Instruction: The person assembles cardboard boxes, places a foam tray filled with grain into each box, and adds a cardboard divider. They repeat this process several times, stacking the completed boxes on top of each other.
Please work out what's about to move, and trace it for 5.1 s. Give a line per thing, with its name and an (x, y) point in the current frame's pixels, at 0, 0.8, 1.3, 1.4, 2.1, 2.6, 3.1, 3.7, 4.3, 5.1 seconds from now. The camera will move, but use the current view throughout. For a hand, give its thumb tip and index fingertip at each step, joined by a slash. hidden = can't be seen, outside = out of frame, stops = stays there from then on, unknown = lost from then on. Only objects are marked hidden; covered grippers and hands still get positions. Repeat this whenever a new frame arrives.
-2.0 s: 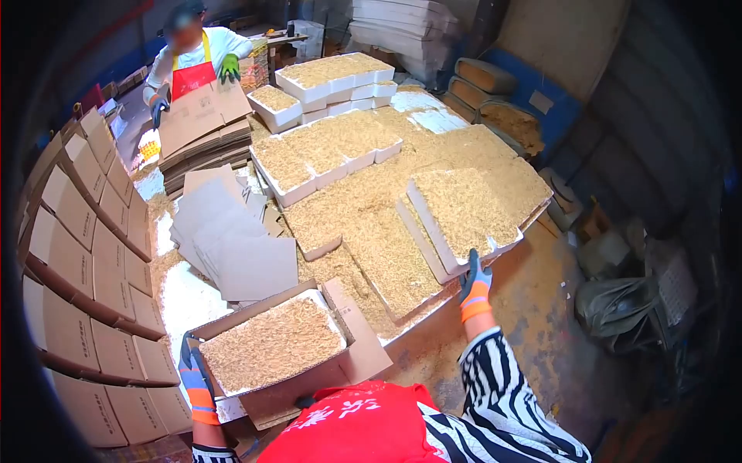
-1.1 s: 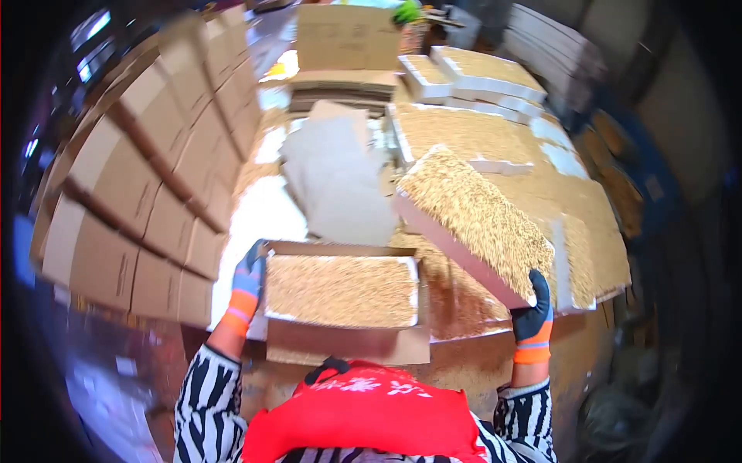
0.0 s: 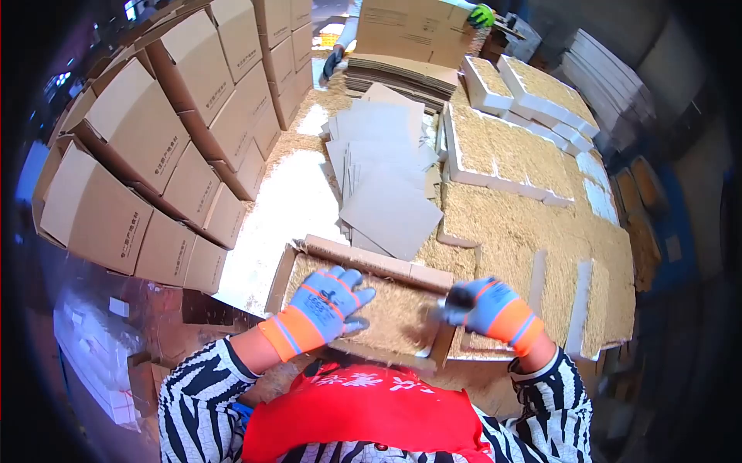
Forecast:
brown cardboard box: (362, 307) (370, 313) (337, 325) (336, 325) (353, 312) (363, 305) (339, 275) (323, 181) (314, 188) (314, 188)
foam tray of grain: (371, 310) (308, 183) stops
cardboard divider sheet: (392, 213) (420, 172) (331, 277) (331, 277) (337, 306) (361, 297) (353, 266) (314, 174) (311, 160) (311, 160)
brown cardboard box: hidden hidden hidden hidden hidden hidden hidden (327, 271) (361, 289) (369, 353)
left hand: (365, 323)/(367, 293) (293, 276)/(282, 248) (290, 275)/(288, 250) (289, 275)/(286, 251) (310, 296)/(299, 256) (312, 283)/(305, 260) (235, 261)/(249, 246) (262, 200)/(266, 195) (294, 280)/(279, 265) (311, 310)/(286, 291)
right hand: (440, 313)/(457, 303) (487, 218)/(481, 199) (407, 303)/(393, 279) (402, 300)/(389, 278) (404, 338)/(379, 321) (410, 321)/(434, 294) (408, 283)/(412, 263) (355, 181)/(371, 176) (428, 298)/(452, 288) (455, 357)/(433, 345)

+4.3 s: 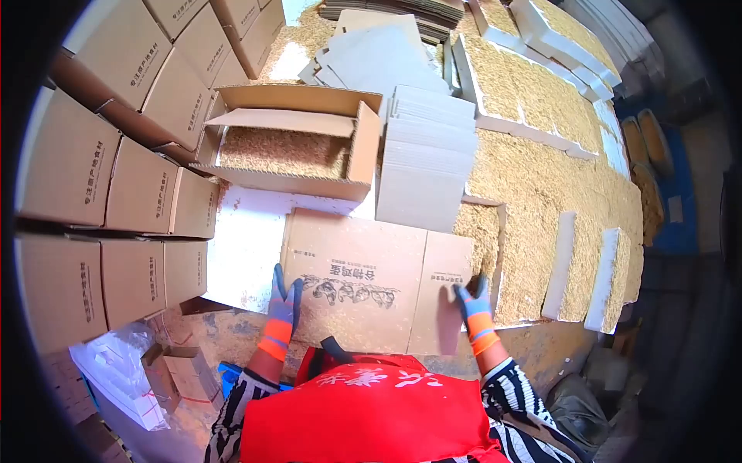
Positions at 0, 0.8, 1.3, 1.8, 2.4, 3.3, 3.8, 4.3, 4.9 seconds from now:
brown cardboard box: (377, 284) (410, 403) (400, 440) (396, 462) (395, 444) (420, 388) (377, 353) (377, 297) (376, 301)
left hand: (294, 281)/(273, 264) (334, 378)/(293, 346) (337, 415)/(244, 422) (295, 447)/(270, 415) (303, 422)/(331, 376) (354, 439)/(325, 402) (233, 270)/(274, 255) (271, 289)/(257, 255) (272, 289)/(257, 257)
right hand: (453, 283)/(479, 267) (496, 372)/(475, 367) (469, 404)/(456, 376) (517, 387)/(568, 353) (455, 438)/(458, 419) (514, 305)/(493, 299) (434, 417)/(437, 410) (563, 309)/(557, 303) (579, 306)/(575, 302)

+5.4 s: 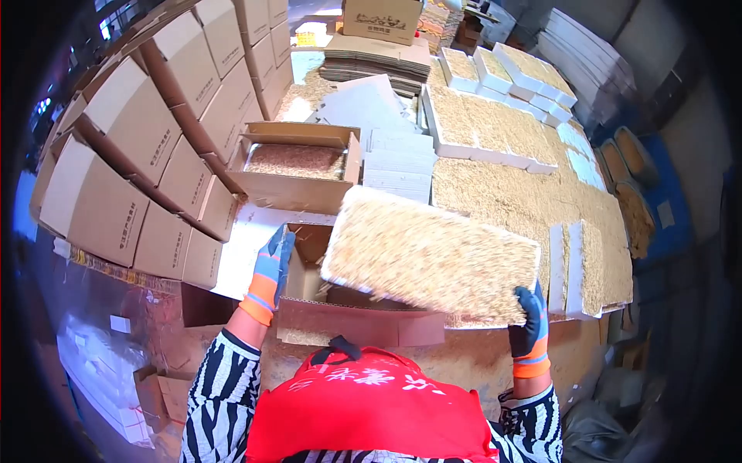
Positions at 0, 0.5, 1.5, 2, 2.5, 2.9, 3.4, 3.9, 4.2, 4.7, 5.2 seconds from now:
brown cardboard box: (319, 289) (359, 327) (340, 274) (349, 325) (367, 327) (370, 294) (375, 297) (375, 297) (375, 297) (369, 299) (364, 292)
foam tray of grain: (431, 255) (372, 283) (363, 283) hidden hidden hidden hidden hidden hidden hidden hidden
foam tray of grain: (586, 269) (586, 269) (582, 260) (415, 266) (373, 289) (373, 290) (389, 296) (381, 297) (370, 297) (362, 295) (362, 295)
cardboard divider sheet: (397, 185) (397, 185) (397, 185) (397, 185) (397, 185) (397, 185) (409, 208) (446, 180) (508, 174) (344, 261) (333, 265)
left hand: (289, 240)/(288, 229) (283, 245)/(290, 236) (273, 238)/(274, 227) (291, 244)/(296, 232) (285, 246)/(289, 227) (289, 247)/(292, 228) (383, 288)/(379, 267) (395, 300)/(388, 283) (425, 317)/(416, 303) (296, 273)/(290, 243) (295, 264)/(290, 238)
right hand: (517, 299)/(520, 276) (433, 304)/(446, 282) (590, 292)/(596, 292) (508, 293)/(514, 258) (445, 311)/(467, 290) (461, 269)/(468, 248) (415, 220)/(444, 211) (466, 208)/(471, 203) (544, 201)/(541, 187) (431, 286)/(415, 269) (409, 295)/(393, 273)

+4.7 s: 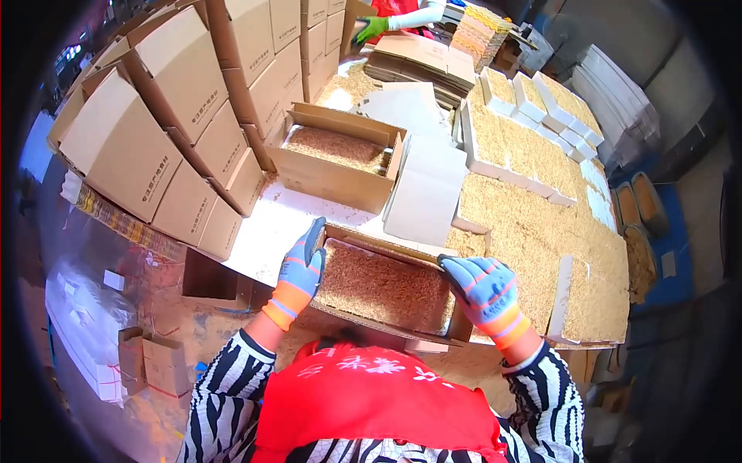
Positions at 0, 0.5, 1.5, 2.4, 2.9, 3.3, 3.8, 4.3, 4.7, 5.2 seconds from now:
brown cardboard box: (383, 292) (377, 284) (384, 288) (441, 221) (389, 121) (372, 107) (341, 110) (339, 103) (343, 111) (343, 111)
cardboard divider sheet: (383, 245) (369, 248) (381, 277) (504, 226) (448, 143) (415, 103) (334, 73) (345, 70) (349, 63) (349, 63)
brown cardboard box: (362, 280) (362, 280) (362, 280) (362, 280) (362, 280) (362, 280) (362, 280) (362, 280) (362, 280) (384, 270)
left hand: (322, 253)/(321, 222) (321, 243)/(320, 218) (343, 271)/(327, 235) (351, 173)/(363, 174) (318, 146)/(326, 135) (277, 140)/(276, 123) (265, 135)/(270, 126) (265, 137)/(273, 134) (269, 166)/(264, 159) (302, 236)/(287, 230)
right hand: (456, 283)/(446, 264) (433, 290)/(423, 266) (486, 294)/(487, 262) (500, 259)/(507, 233) (439, 172)/(437, 158) (428, 151)/(434, 131) (405, 126)/(419, 114) (393, 107)/(399, 91) (442, 202)/(451, 196) (453, 280)/(454, 272)

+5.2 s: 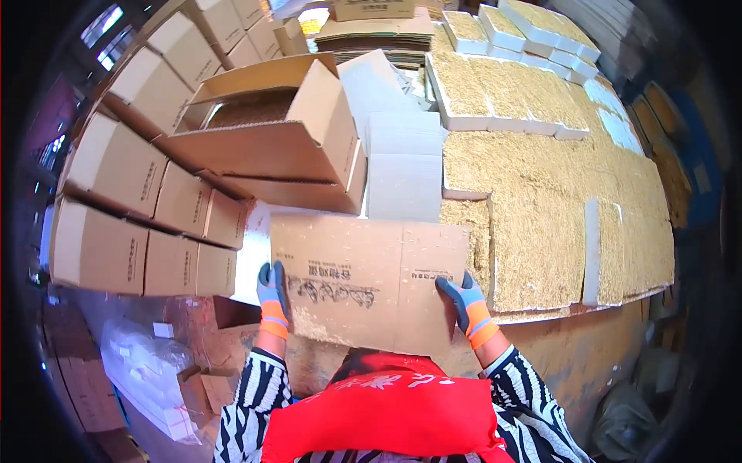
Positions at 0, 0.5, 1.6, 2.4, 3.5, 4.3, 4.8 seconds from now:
brown cardboard box: (365, 281) (342, 322) (326, 346) (338, 355) (344, 304) (352, 268) (361, 276)
foam tray of grain: (516, 252) (516, 252) (516, 252) (516, 252) (516, 252) (509, 249) (540, 253)
left hand: (277, 266)/(267, 261) (299, 304)/(275, 283) (252, 338)/(244, 321) (298, 315)/(258, 292) (269, 266)/(276, 244) (274, 258)/(265, 232) (278, 257)/(273, 224)
right hand: (438, 282)/(445, 269) (424, 339)/(403, 312) (465, 331)/(478, 281) (418, 356)/(412, 335) (410, 377)/(408, 361) (526, 289)/(530, 294) (573, 330)/(571, 309)

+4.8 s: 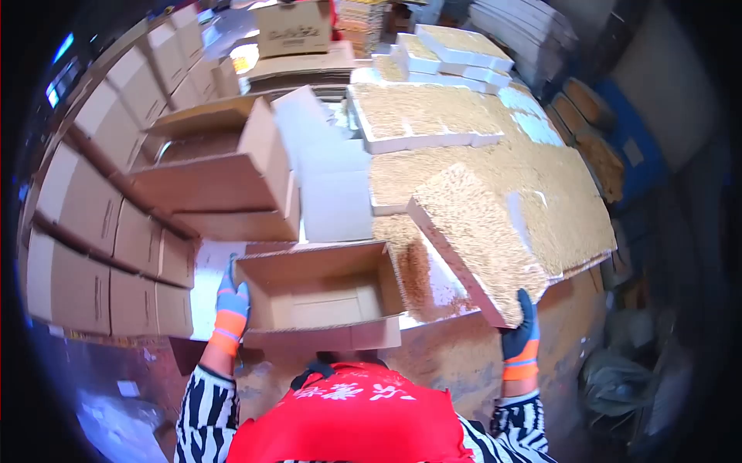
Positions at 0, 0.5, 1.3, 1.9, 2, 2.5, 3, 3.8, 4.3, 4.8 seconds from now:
brown cardboard box: (319, 292) (325, 352) (314, 287) (308, 293) (310, 297) (346, 349) (333, 340) (328, 303) stops
foam tray of grain: (478, 241) (324, 296) (324, 292) (324, 292) (324, 292) hidden hidden hidden hidden hidden
foam tray of grain: (537, 234) (537, 234) (537, 234) (531, 225) (514, 218) (346, 289) (333, 286) (337, 315) (322, 308) (338, 312)
cardboard divider sheet: (336, 206) (336, 206) (336, 206) (336, 206) (336, 206) (336, 206) (336, 206) (344, 210) (351, 182) (300, 299)
left hand: (240, 285)/(231, 253) (227, 284)/(248, 275) (239, 273)/(232, 257) (236, 275)/(226, 257) (236, 276)/(227, 263) (243, 285)/(256, 273) (234, 281)/(247, 269) (342, 323)/(339, 307) (351, 309)/(348, 294) (250, 303)/(237, 275)
right hand: (525, 295)/(519, 280) (385, 304)/(407, 266) (419, 273)/(437, 243) (557, 257)/(558, 254) (560, 258)/(555, 249) (421, 290)/(426, 252) (387, 284)/(395, 258) (366, 225)/(380, 216) (381, 202)/(391, 193) (405, 302)/(385, 283)

